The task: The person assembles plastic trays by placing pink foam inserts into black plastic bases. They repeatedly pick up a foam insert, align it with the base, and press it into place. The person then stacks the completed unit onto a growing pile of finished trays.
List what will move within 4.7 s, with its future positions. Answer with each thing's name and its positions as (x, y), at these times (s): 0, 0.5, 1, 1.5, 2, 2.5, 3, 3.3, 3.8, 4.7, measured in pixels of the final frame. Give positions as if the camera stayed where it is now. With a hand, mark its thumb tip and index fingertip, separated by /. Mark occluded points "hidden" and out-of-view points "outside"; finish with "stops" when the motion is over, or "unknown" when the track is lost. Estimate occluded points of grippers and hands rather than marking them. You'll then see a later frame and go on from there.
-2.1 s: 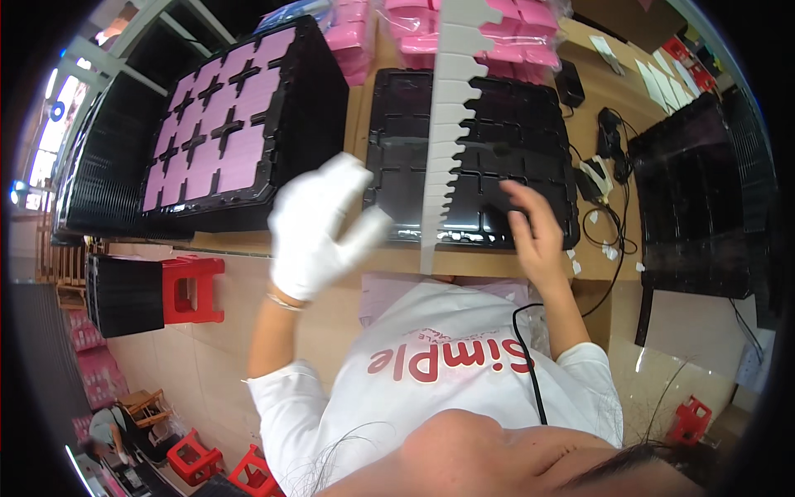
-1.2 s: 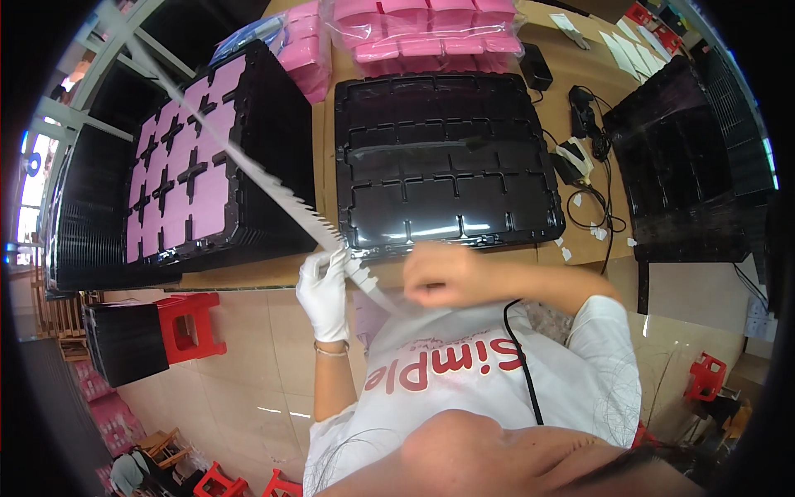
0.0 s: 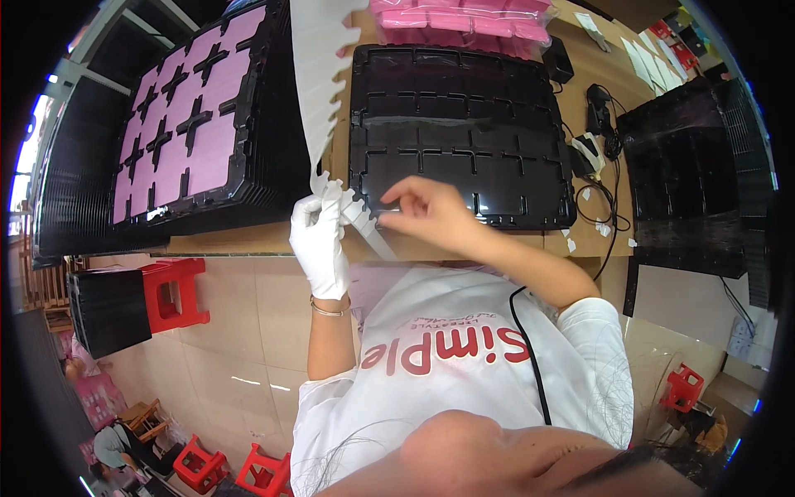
long white notched strip of adhesive tabs: (318, 130) (282, 137) (318, 137) (374, 129) (344, 128) (407, 116) (339, 91) (337, 86) (419, 103) (404, 94)
small white adhesive tab: (378, 216) (383, 212) (386, 192) (383, 194) (410, 202) hidden hidden hidden hidden hidden
small white adhesive tab: hidden hidden hidden hidden hidden (404, 214) (519, 79) (518, 80) (502, 187) hidden
left hand: (329, 192)/(330, 200) (312, 206)/(312, 215) (326, 202)/(325, 212) (338, 192)/(335, 202) (337, 189)/(335, 199) (370, 178)/(368, 187) (370, 169)/(368, 182) (372, 174)/(366, 188) (412, 176)/(406, 175) (441, 177)/(430, 189)
right hand: (391, 213)/(389, 203) (393, 216)/(396, 210) (394, 187)/(397, 181) (385, 191)/(393, 180) (414, 196)/(413, 195) (410, 224)/(414, 216) (521, 75)/(527, 75) (521, 79)/(525, 77) (496, 166)/(483, 163) (542, 190)/(547, 188)

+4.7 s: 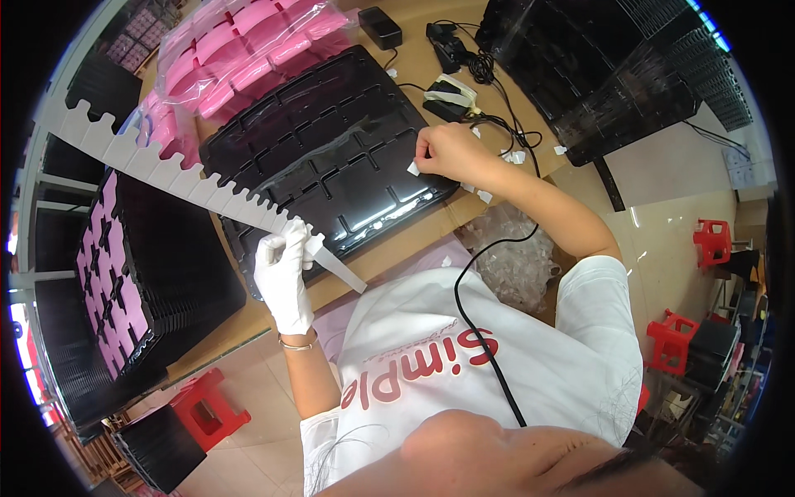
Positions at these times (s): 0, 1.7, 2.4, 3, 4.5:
pink foam insert: hidden (252, 44) (246, 66) (312, 148) (320, 160)
left hand: (296, 225)/(295, 240) (360, 319)/(348, 311) (163, 154)/(187, 145) (259, 245)/(261, 277) (256, 279)/(243, 270)
right hand: (421, 164)/(427, 158) (265, 29)/(263, 23) (323, 34)/(328, 31) (419, 154)/(420, 129) (449, 165)/(440, 134)

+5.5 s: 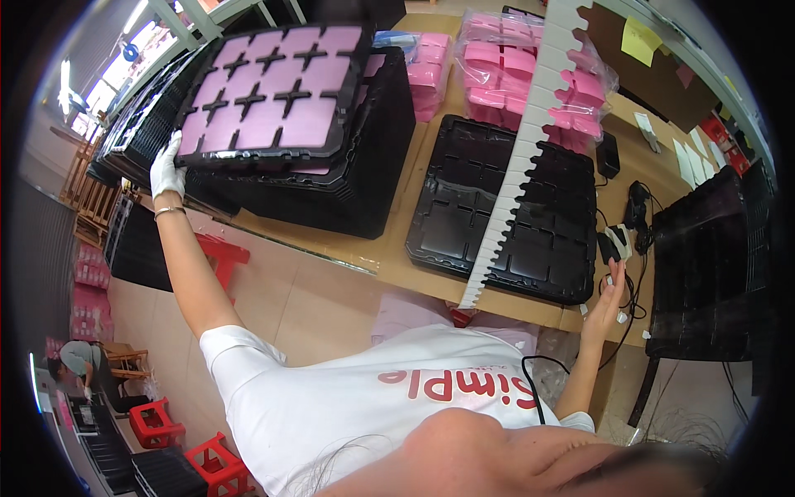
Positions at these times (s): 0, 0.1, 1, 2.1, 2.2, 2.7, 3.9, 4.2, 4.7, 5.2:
long white notched strip of adhesive tabs: (522, 162) (522, 162) (522, 162) (433, 185) (418, 173) (412, 185) (403, 187) (403, 182) (401, 192) (382, 195)
black plastic tray: (273, 97) (277, 106) (303, 115) stops
pink foam insert: (271, 92) (275, 101) (298, 112) stops
small white adhesive tab: hidden hidden hidden hidden hidden (472, 298) (461, 139) (461, 138) (499, 245) hidden
left hand: (177, 135)/(176, 132) (183, 140)/(183, 137) (347, 177)/(342, 145) (384, 194)/(390, 190) (378, 196)/(384, 192) (372, 209)/(374, 203) (391, 230)/(393, 230) (391, 230)/(393, 230) (375, 226)/(378, 226) (366, 230)/(370, 228)
right hand: (614, 285)/(622, 260) (613, 284)/(621, 260) (575, 286)/(570, 259) (444, 293)/(445, 283) (452, 295)/(452, 286) (475, 297)/(476, 292) (462, 136)/(465, 135) (462, 134)/(465, 133) (489, 230)/(481, 229) (433, 304)/(436, 301)

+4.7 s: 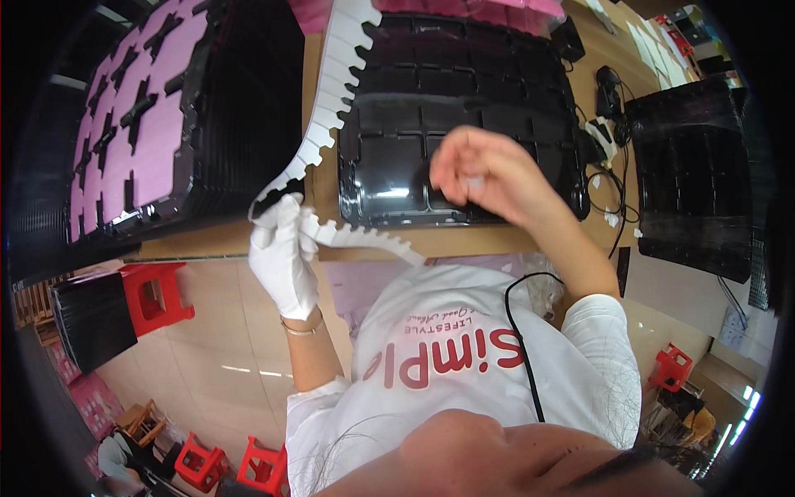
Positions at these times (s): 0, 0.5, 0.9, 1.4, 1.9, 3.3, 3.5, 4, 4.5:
long white notched strip of adhesive tabs: (307, 154) (270, 167) (263, 181) (253, 199) (261, 199) (337, 136) (388, 139) (388, 124) (411, 125)
small white adhesive tab: hidden hidden (382, 205) (388, 208) (379, 189) hidden hidden hidden hidden
small white adhesive tab: hidden hidden hidden hidden hidden (536, 55) (522, 58) (518, 71) hidden
left hand: (289, 204)/(294, 199) (280, 213)/(285, 204) (275, 222)/(278, 214) (269, 235)/(271, 229) (277, 230)/(282, 228) (311, 219)/(321, 214) (336, 209)/(345, 208) (353, 189)/(361, 191) (367, 173)/(381, 166)
right hand: (455, 165)/(442, 164) (400, 269)/(403, 263) (386, 200)/(394, 189) (398, 200)/(407, 189) (382, 181)/(390, 172) (541, 56)/(539, 55) (527, 56)/(530, 53) (529, 67)/(531, 67) (444, 248)/(436, 242)

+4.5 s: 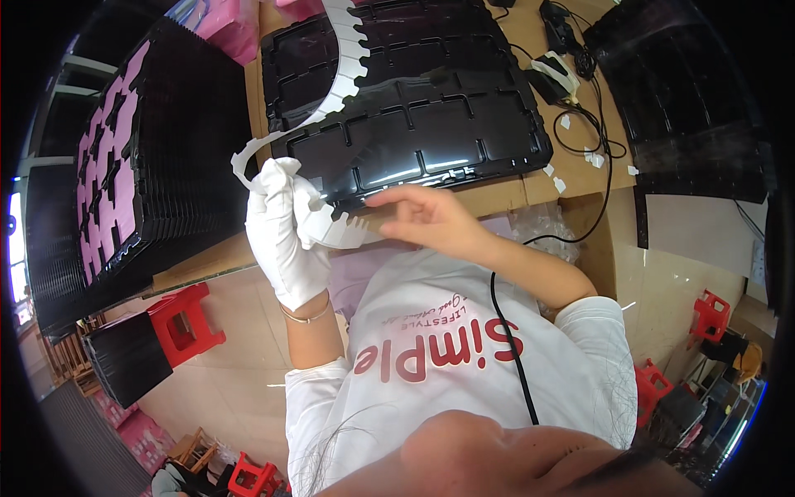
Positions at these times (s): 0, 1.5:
left hand: (271, 174)/(291, 163) (334, 206)/(337, 203)
right hand: (388, 225)/(381, 221) (601, 207)/(605, 204)

